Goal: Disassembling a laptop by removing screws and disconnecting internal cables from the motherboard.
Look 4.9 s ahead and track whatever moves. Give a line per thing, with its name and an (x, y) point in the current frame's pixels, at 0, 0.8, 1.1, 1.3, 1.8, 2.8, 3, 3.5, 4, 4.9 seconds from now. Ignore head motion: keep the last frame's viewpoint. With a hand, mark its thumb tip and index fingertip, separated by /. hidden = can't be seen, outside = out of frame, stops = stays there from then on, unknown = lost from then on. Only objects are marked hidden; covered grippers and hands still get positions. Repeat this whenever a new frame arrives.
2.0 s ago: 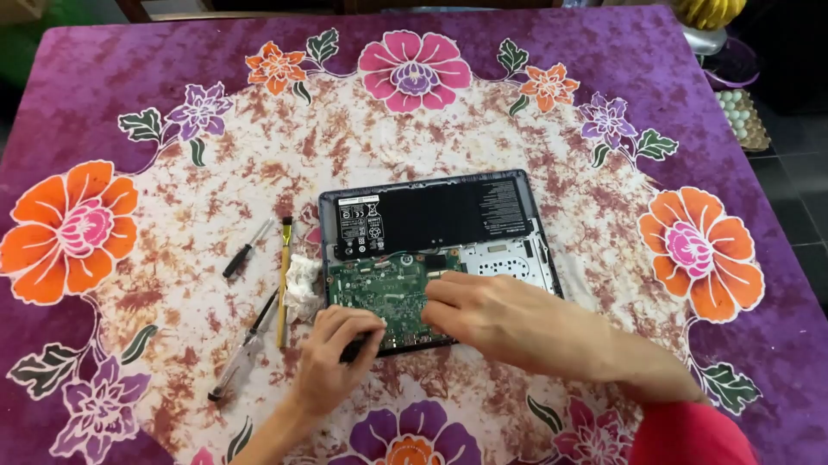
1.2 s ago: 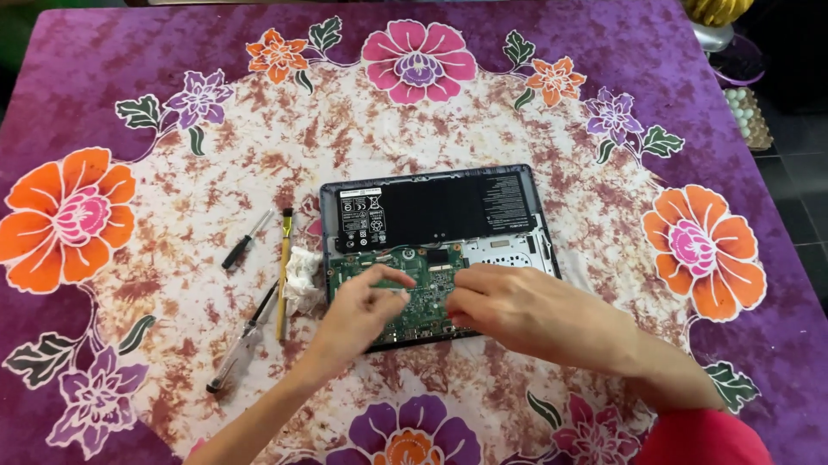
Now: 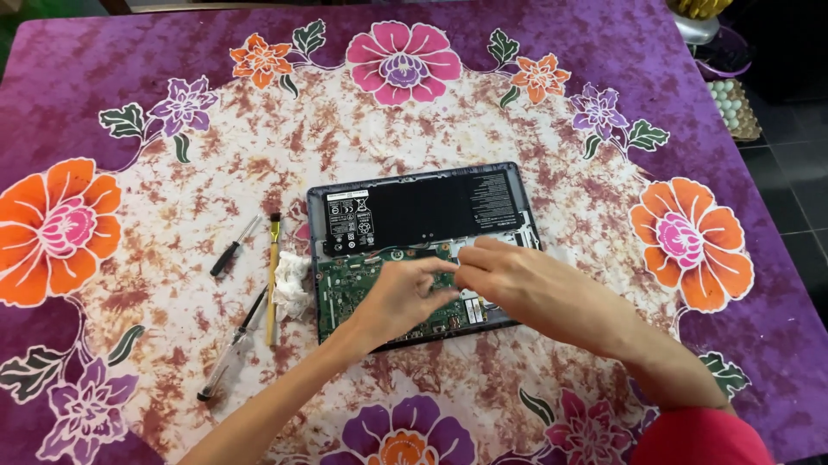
small red-handled screwdriver: (459, 289) (455, 281) (458, 276) (461, 275) (463, 275) (461, 274) (463, 274) (454, 270) (442, 266) (450, 239)
left hand: (449, 294)/(459, 279) (471, 293)/(447, 295) (469, 291)/(445, 291) (468, 289)/(454, 286) (468, 289)/(445, 298) (466, 290)/(450, 287) (465, 290)/(457, 286) (417, 257)/(450, 239) (432, 242)/(459, 227) (408, 375)/(428, 411)
right hand: (467, 283)/(476, 293) (462, 276)/(475, 279) (461, 274)/(472, 278) (461, 267)/(475, 273) (468, 265)/(472, 275) (459, 274)/(470, 274) (475, 263)/(478, 275) (458, 267)/(473, 271) (442, 254)/(457, 259) (453, 233)/(463, 231)

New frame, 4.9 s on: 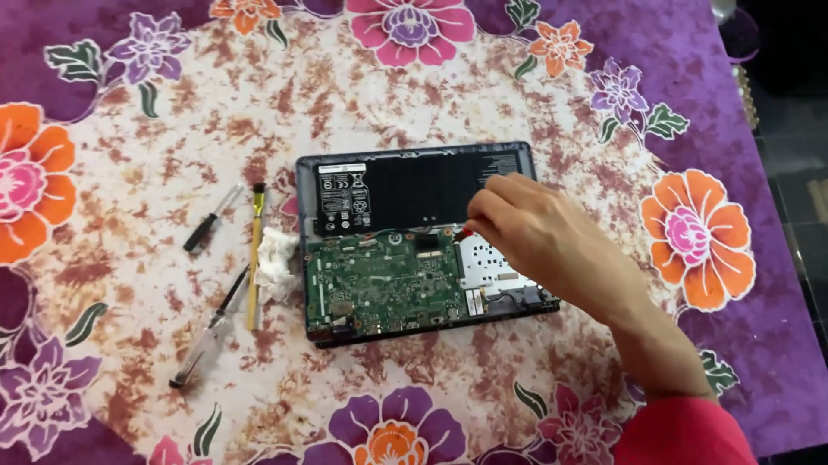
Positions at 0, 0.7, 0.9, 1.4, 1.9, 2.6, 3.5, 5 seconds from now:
left hand: (448, 461)/outside (456, 249)/(467, 233) (443, 240)/(466, 226) (447, 246)/(467, 227) (455, 237)/(467, 235) (457, 239)/(460, 237) stops
right hand: (470, 225)/(481, 225) (475, 220)/(490, 229) (474, 222)/(486, 228) (491, 239)/(480, 247) (469, 230)/(486, 236) (477, 229)/(484, 232) (488, 228)/(482, 237) (478, 235)/(487, 242)

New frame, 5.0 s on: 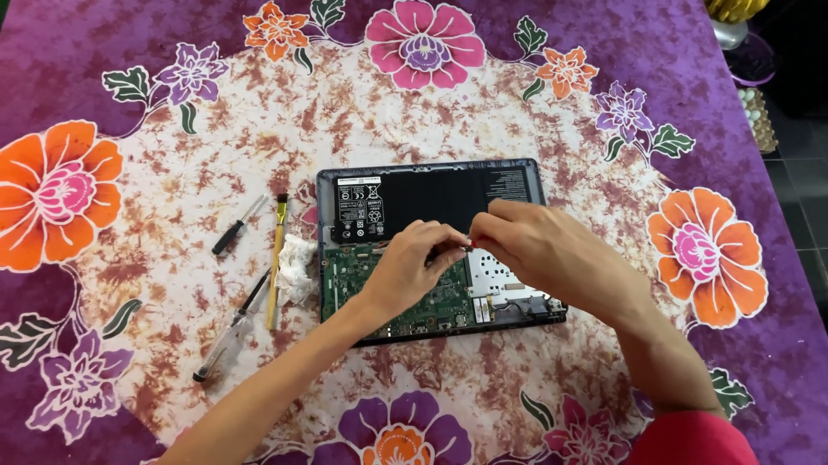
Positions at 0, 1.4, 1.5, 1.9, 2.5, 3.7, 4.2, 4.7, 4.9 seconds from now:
small red-handled screwdriver: (472, 242) (442, 311) (442, 311) (443, 312) (441, 307) (435, 313) stops
left hand: (463, 251)/(465, 247) (434, 323)/(440, 317) (434, 323)/(438, 317) (437, 326)/(441, 321) (436, 323)/(438, 320) (440, 326)/(436, 322) (439, 326)/(437, 322) (443, 333)/(430, 326) (445, 336)/(438, 329)
right hand: (480, 240)/(489, 247) (445, 315)/(453, 320) (446, 316)/(455, 321) (443, 315)/(458, 320) (441, 311)/(460, 318) (450, 308)/(444, 315) (448, 317)/(434, 317) (458, 315)/(441, 322) (451, 316)/(453, 319)

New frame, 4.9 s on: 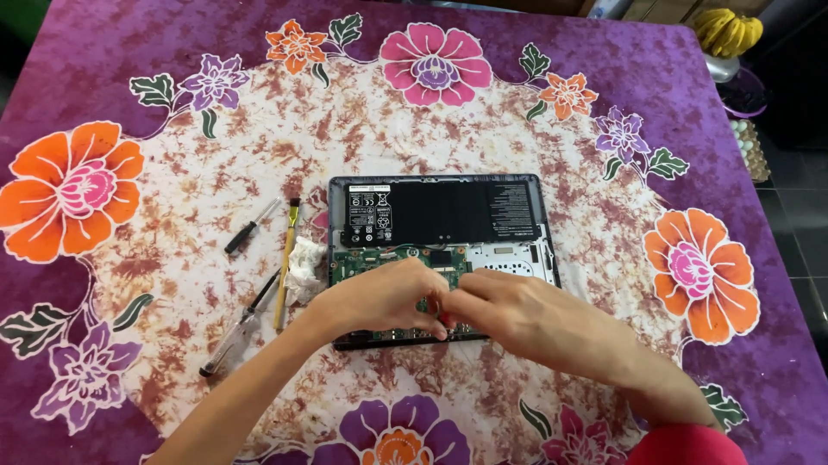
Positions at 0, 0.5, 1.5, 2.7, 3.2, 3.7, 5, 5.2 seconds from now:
left hand: (450, 339)/(443, 331) (445, 336)/(447, 329) (444, 337)/(446, 320) (446, 341)/(434, 325) (448, 340)/(435, 324) (456, 343)/(436, 322) (460, 349)/(460, 322) (456, 337)/(459, 318)
right hand: (458, 317)/(460, 319) (484, 319)/(451, 311) (486, 318)/(455, 323) (468, 319)/(445, 323) (457, 323)/(448, 332) (441, 332)/(447, 319) (489, 312)/(462, 321) (476, 313)/(451, 317)

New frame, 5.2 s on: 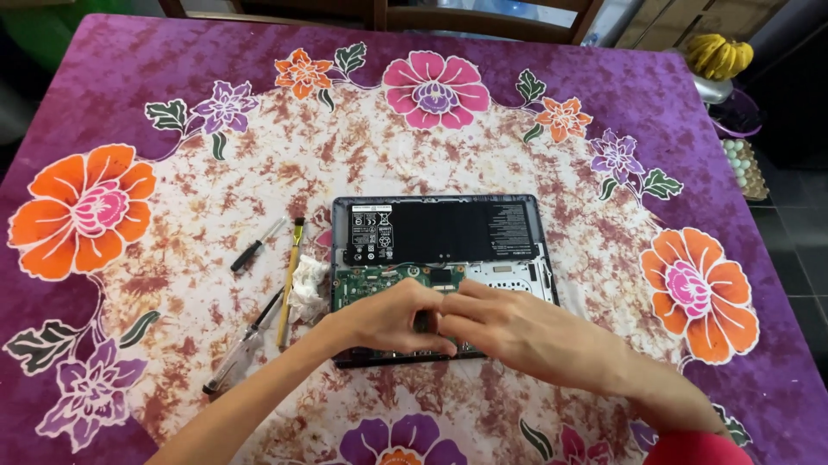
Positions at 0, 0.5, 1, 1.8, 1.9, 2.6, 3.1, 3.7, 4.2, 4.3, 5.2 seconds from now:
left hand: (454, 355)/(457, 337) (450, 343)/(441, 332) (445, 342)/(445, 332) (446, 341)/(444, 331) (445, 342)/(450, 328) (443, 340)/(448, 332) (443, 341)/(432, 331) (442, 351)/(440, 331) (447, 351)/(439, 336) (445, 350)/(440, 337) (444, 346)/(447, 332)
right hand: (473, 331)/(448, 335) (482, 319)/(456, 332) (474, 318)/(450, 322) (481, 317)/(453, 321) (487, 319)/(455, 323) (442, 327)/(441, 308) (448, 329)/(446, 321) (478, 326)/(448, 328) (467, 330)/(450, 338) (456, 338)/(449, 340) (463, 333)/(449, 337)

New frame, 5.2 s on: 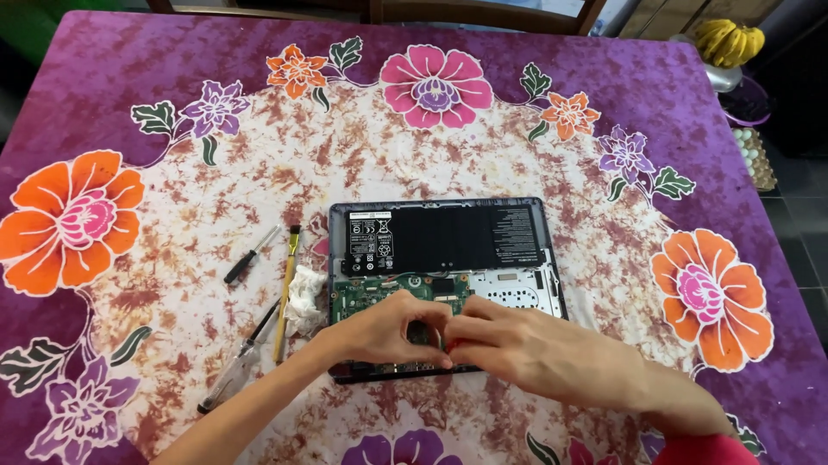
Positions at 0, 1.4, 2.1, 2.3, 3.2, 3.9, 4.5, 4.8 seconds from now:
left hand: (451, 367)/(454, 351) (452, 367)/(449, 349) (454, 367)/(449, 351) (452, 367)/(436, 348) (453, 361)/(461, 357) (453, 362)/(457, 358) stops
right hand: (471, 358)/(456, 362) (453, 355)/(451, 343) (492, 348)/(469, 357) (453, 369)/(458, 353) (452, 354)/(453, 338) (491, 345)/(466, 359) (452, 361)/(443, 335) (485, 349)/(458, 356)

